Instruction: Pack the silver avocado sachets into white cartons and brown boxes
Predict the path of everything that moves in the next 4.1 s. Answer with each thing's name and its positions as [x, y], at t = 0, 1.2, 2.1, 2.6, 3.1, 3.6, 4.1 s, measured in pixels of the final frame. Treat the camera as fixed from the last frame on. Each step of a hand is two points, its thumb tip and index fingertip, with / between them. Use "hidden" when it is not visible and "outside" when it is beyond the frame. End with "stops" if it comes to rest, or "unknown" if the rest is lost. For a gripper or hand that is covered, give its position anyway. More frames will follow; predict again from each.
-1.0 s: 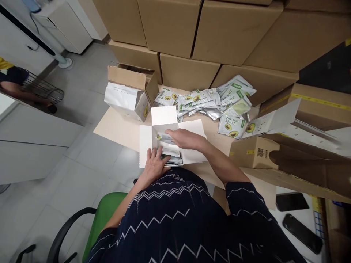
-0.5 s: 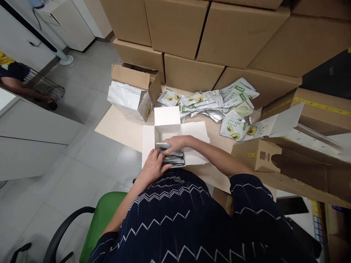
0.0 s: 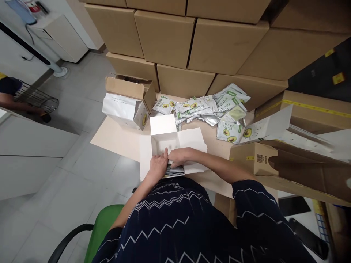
silver avocado sachet: [165, 105] [173, 91] [166, 154] [168, 153] [169, 153] hidden hidden
left hand: [164, 161]/[167, 152] [165, 164]/[170, 160] [165, 164]/[165, 164] [165, 163]/[165, 157] [164, 161]/[165, 158] [163, 162]/[165, 159] [163, 163]/[165, 161]
right hand: [172, 164]/[171, 162] [187, 95]/[182, 92] [157, 150]/[163, 153] unknown

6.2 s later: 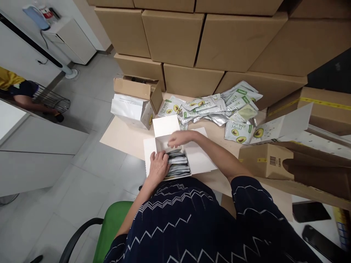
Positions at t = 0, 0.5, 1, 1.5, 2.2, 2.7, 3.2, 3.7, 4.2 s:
silver avocado sachet: hidden hidden hidden hidden [215, 109] [165, 141] [168, 145] [170, 147] [172, 149]
right hand: [168, 143]/[171, 147] [179, 112]/[177, 113] [181, 133]/[172, 129] unknown

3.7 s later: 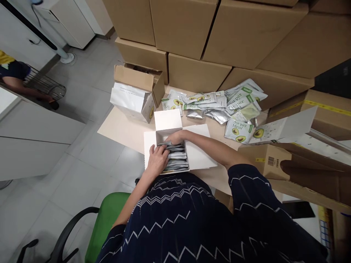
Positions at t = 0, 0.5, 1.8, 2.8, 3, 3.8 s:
silver avocado sachet: [172, 104] [172, 104] hidden [169, 137] [170, 140] [174, 143]

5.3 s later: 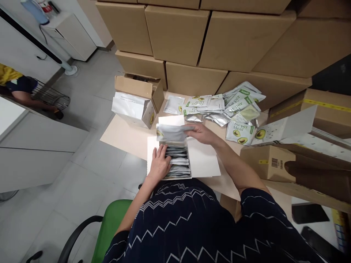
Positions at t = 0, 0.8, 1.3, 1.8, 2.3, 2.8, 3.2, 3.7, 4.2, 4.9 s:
silver avocado sachet: [172, 132] [170, 141] [170, 144] [173, 144] hidden hidden hidden hidden hidden hidden
silver avocado sachet: [174, 104] [174, 104] [174, 104] [174, 104] [173, 104] [174, 97] [193, 91] [171, 138] [170, 142] [173, 144]
left hand: [169, 163]/[169, 160] [169, 163]/[169, 160] [169, 163]/[169, 156] [171, 164]/[171, 146] stops
right hand: [184, 132]/[178, 129] [180, 146]/[175, 148] [175, 146]/[169, 148] [172, 142]/[172, 143] [171, 114]/[173, 111] [178, 97]/[177, 98] [213, 86]/[211, 87] [181, 137]/[176, 138] [176, 143]/[174, 145] [175, 143]/[173, 146]

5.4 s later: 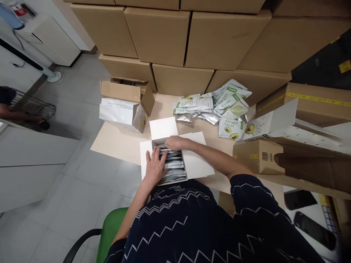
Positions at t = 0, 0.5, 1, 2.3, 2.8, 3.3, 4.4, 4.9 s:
white Super Meal carton: [168, 160] [169, 160] [169, 160] [169, 160] [169, 160] [169, 159] [169, 160] [165, 154]
silver avocado sachet: [188, 102] [188, 102] [188, 102] [165, 142] [163, 145] [165, 145] hidden hidden
left hand: [165, 167]/[167, 151] [164, 167]/[167, 151] [165, 168]/[167, 151] [166, 167]/[167, 151] [166, 167]/[167, 151] [165, 167]/[166, 151] [150, 185]/[150, 186] [142, 164]/[146, 173]
right hand: [166, 147]/[169, 151] [170, 119]/[170, 124] [184, 109]/[189, 100] [171, 135]/[167, 138] [161, 146]/[157, 142] [164, 145]/[163, 147] [177, 134]/[174, 131] [180, 131]/[175, 130]

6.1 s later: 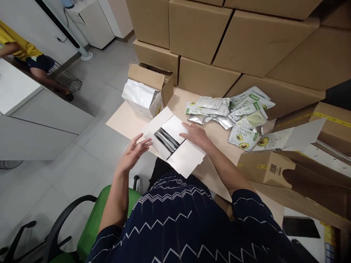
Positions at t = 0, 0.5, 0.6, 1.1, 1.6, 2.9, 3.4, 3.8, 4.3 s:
white Super Meal carton: [171, 140] [168, 139] [168, 139] [171, 142] [171, 142] [131, 114] [132, 112] [136, 110] [136, 110]
open brown box with barcode: [296, 185] [296, 185] [296, 185] [296, 185] [296, 185] [296, 185] [296, 185] [296, 185] [277, 188]
left hand: [142, 145]/[144, 135] [162, 146]/[155, 139] [159, 144]/[142, 134] [151, 144]/[151, 139] [163, 162]/[158, 144] unknown
right hand: [180, 134]/[182, 124] [182, 137]/[185, 129] [181, 137]/[184, 125] [183, 127]/[179, 125] [190, 141]/[180, 130] [138, 120]/[148, 118] unknown

